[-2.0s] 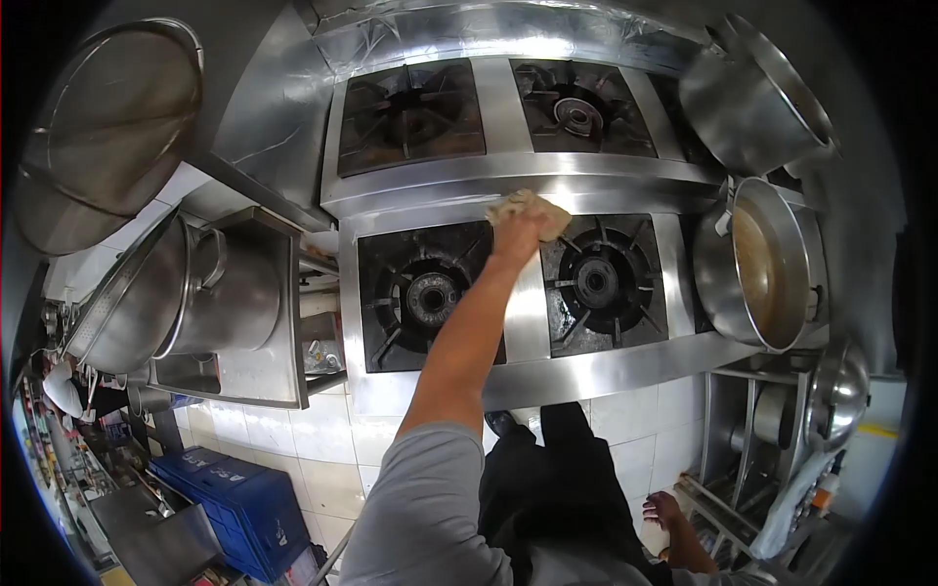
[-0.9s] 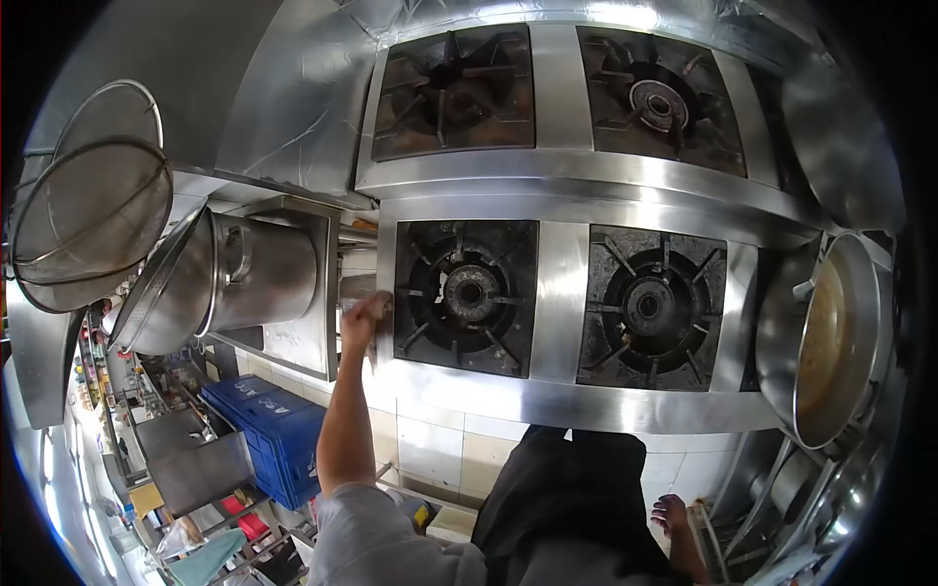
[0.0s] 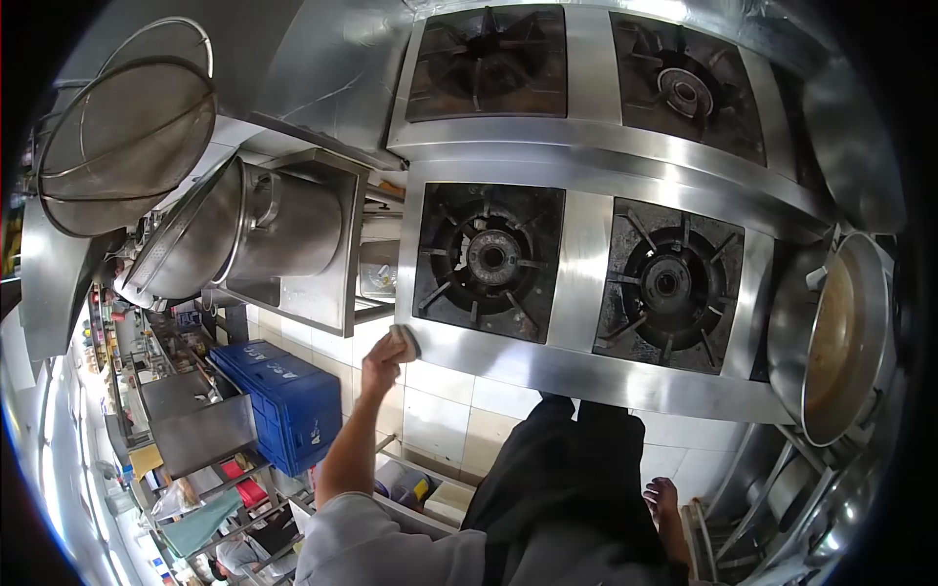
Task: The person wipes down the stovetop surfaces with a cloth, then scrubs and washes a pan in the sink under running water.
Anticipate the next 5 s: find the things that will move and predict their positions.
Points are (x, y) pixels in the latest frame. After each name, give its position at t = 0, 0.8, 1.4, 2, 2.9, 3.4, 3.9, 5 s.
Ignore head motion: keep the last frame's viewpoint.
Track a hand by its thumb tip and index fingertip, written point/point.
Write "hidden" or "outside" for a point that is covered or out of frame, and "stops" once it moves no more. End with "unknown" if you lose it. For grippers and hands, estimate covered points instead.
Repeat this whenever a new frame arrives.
beige cloth: (405, 343) (403, 315) (401, 324) (408, 286) (408, 334) (410, 304) (400, 360) (390, 358)
left hand: (393, 340)/(396, 328) (401, 328)/(405, 311) (394, 320)/(399, 308) (410, 257)/(409, 248) (400, 332)/(400, 328) (399, 287)/(396, 282) (393, 343)/(391, 338) (378, 331)/(384, 335)
right hand: (657, 477)/(656, 476) (647, 479)/(645, 477) (656, 484)/(655, 482) (642, 490)/(640, 490) (653, 498)/(650, 497) (643, 492)/(642, 491) (651, 484)/(650, 483) (650, 485)/(649, 483)

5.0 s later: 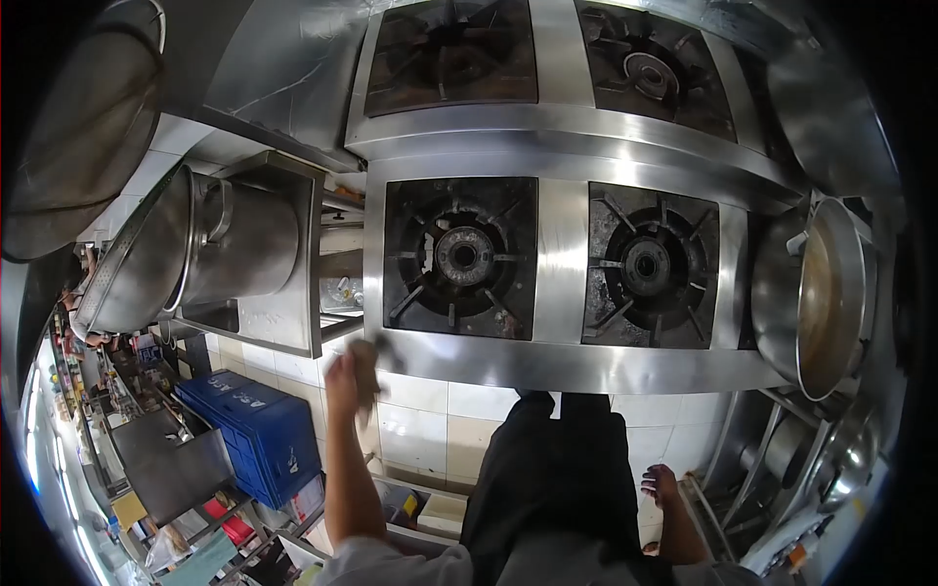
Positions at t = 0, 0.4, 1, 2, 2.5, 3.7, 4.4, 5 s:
beige cloth: (365, 375) (552, 160) (571, 174) (464, 575) (355, 517) (179, 229) (166, 253) (174, 269)
left hand: (348, 348)/(355, 351) (566, 167)/(579, 159) (563, 197)/(577, 175) (455, 580)/(444, 574) outside (225, 436)/(227, 431) (158, 267)/(165, 255) (173, 264)/(179, 258)
right hand: (651, 467)/(649, 465) (663, 476)/(661, 475) (681, 475)/(679, 475) (452, 551)/(458, 541) (326, 509)/(347, 517) (178, 239)/(184, 231) (160, 250)/(175, 243) (152, 265)/(165, 261)

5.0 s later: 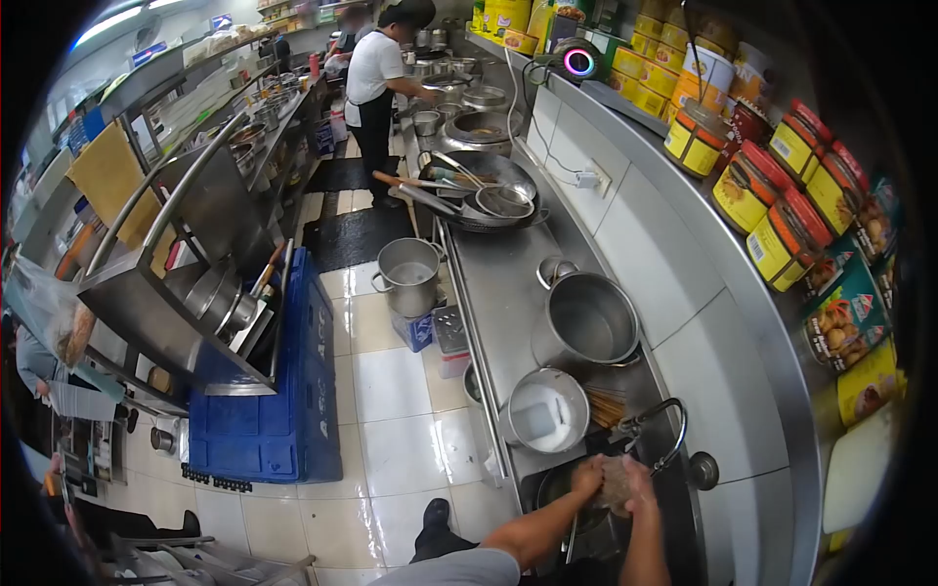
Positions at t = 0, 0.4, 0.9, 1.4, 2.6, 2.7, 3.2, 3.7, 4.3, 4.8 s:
beige cloth: (616, 482) (639, 487) (615, 486) (625, 476) hidden hidden (622, 464) (621, 472) stops
left hand: (610, 455)/(612, 455) (643, 467)/(633, 474) (636, 449)/(629, 460) (641, 471)/(636, 468) (630, 461)/(620, 465) (625, 466)/(616, 468) (609, 462)/(602, 470) (601, 469)/(599, 471) (622, 470)/(611, 473) (617, 458)/(612, 462)
right hand: (631, 451)/(622, 455) (626, 484)/(628, 474) (637, 454)/(617, 459) (635, 464)/(619, 462) (625, 465)/(617, 467) (623, 464)/(616, 466) (623, 450)/(608, 456) (635, 463)/(631, 448) (627, 463)/(615, 459) (635, 466)/(622, 461)

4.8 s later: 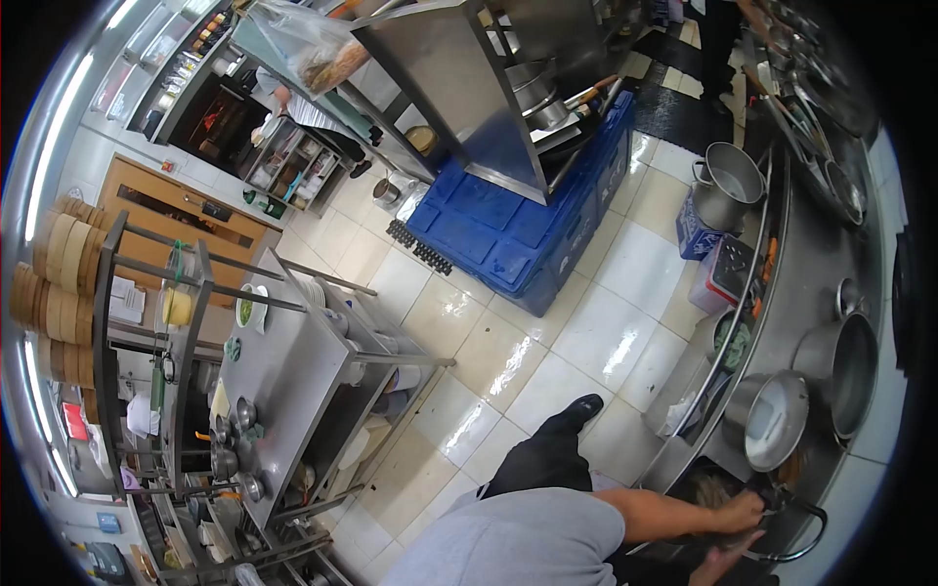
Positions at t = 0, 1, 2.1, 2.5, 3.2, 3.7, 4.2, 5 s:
beige cloth: (737, 533) (720, 530) (732, 515) (695, 526) (667, 535) hidden hidden outside
left hand: (759, 515)/(752, 514) (725, 519)/(736, 519) (717, 521)/(734, 511) (708, 523)/(714, 516) (686, 540)/(696, 536) outside/(651, 579) (568, 572)/outside (689, 499)/(708, 494)
right hand: (747, 533)/(745, 518) (719, 538)/(730, 526) (735, 510)/(739, 509) (698, 525)/(700, 531) (674, 540)/(676, 542) (664, 585)/(664, 584) (565, 563)/(568, 574) outside

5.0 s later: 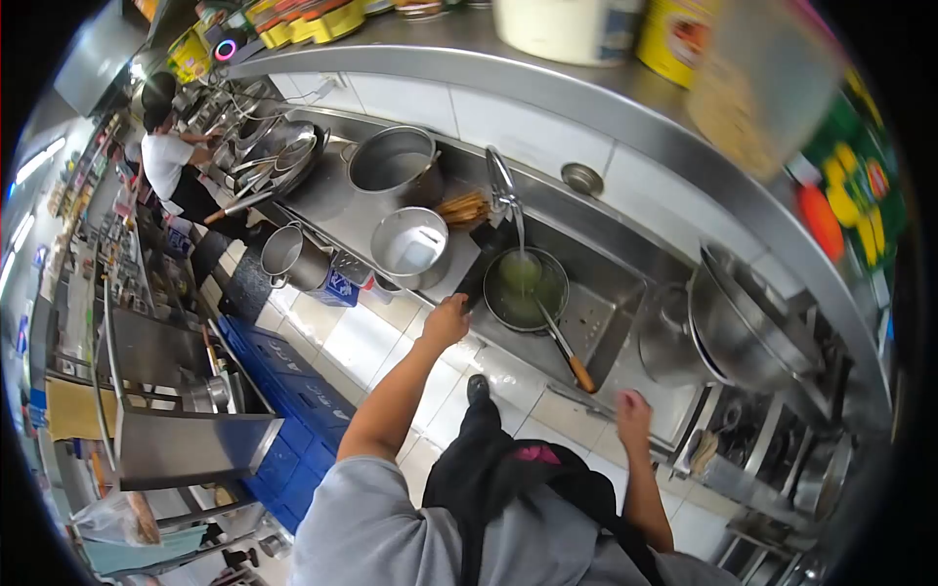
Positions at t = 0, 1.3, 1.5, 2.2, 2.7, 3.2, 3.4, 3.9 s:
metal ladle with wooden handle: (554, 328) (559, 328) (561, 331) (543, 316) (550, 321) (543, 304) stops
bamboo wok brush: (460, 211) (479, 207) (459, 190) (453, 275) (486, 316) (518, 272) (515, 268) (518, 292)
left hand: (469, 315)/(466, 295) (463, 207)/(467, 194) (447, 193)/(447, 173) (424, 240)/(446, 239) (507, 310)/(498, 276) (530, 284)/(535, 255) (524, 281)/(527, 252) (527, 280)/(507, 255)
right hand: (625, 390)/(625, 389) (556, 338)/(563, 339) (564, 333)/(570, 345) (561, 322)/(567, 337) (561, 315)/(560, 332) (552, 298)/(548, 317) stops

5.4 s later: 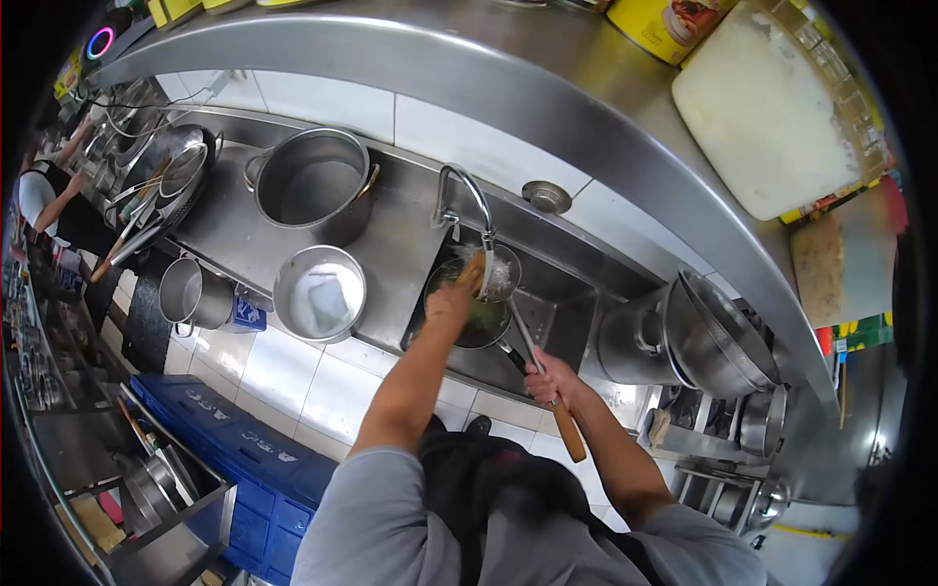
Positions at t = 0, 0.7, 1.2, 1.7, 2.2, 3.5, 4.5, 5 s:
metal ladle with wooden handle: (532, 352) (539, 346) (547, 349) (566, 345) (555, 336) (549, 356) (529, 365) (541, 348)
bamboo wok brush: (460, 290) (460, 283) (450, 278) (456, 279) (459, 291) (455, 280) (470, 308) (420, 285)
left hand: (463, 301)/(479, 275) (460, 295)/(482, 264) (455, 287)/(467, 270) (452, 296)/(464, 278) (456, 309)/(463, 276) (453, 290)/(471, 275) (470, 316)/(482, 302) (421, 298)/(419, 285)
right hand: (535, 344)/(536, 368) (549, 363)/(563, 362) (558, 363)/(577, 364) (568, 363)/(583, 372) (558, 356)/(569, 371) (557, 368)/(579, 373) (542, 361)/(540, 380) (552, 357)/(558, 376)

